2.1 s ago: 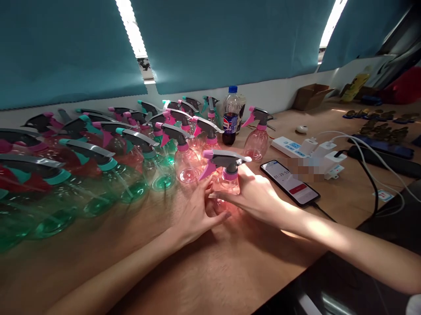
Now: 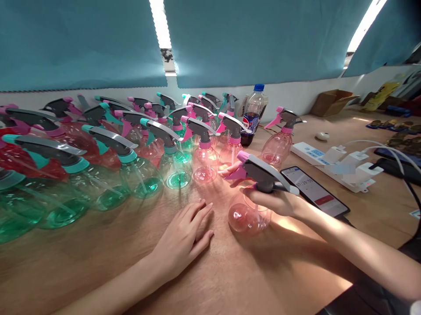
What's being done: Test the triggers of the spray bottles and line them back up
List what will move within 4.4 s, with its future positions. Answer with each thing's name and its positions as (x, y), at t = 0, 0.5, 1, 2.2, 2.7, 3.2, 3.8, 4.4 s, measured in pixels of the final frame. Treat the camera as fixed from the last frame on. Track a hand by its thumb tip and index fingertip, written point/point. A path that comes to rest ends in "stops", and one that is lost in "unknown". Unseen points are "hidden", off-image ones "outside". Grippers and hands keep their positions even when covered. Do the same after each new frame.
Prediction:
pink spray bottle with gray and pink trigger head: (256, 199) (250, 199) (242, 195) (241, 194) (242, 193) (242, 194) (241, 191) (243, 190)
right hand: (248, 193)/(230, 183) (240, 193)/(230, 189) (225, 200)/(214, 167) (231, 189)/(220, 182) (235, 189)/(247, 190) (235, 192)/(214, 177) (229, 188)/(212, 164) (235, 188)/(227, 181)

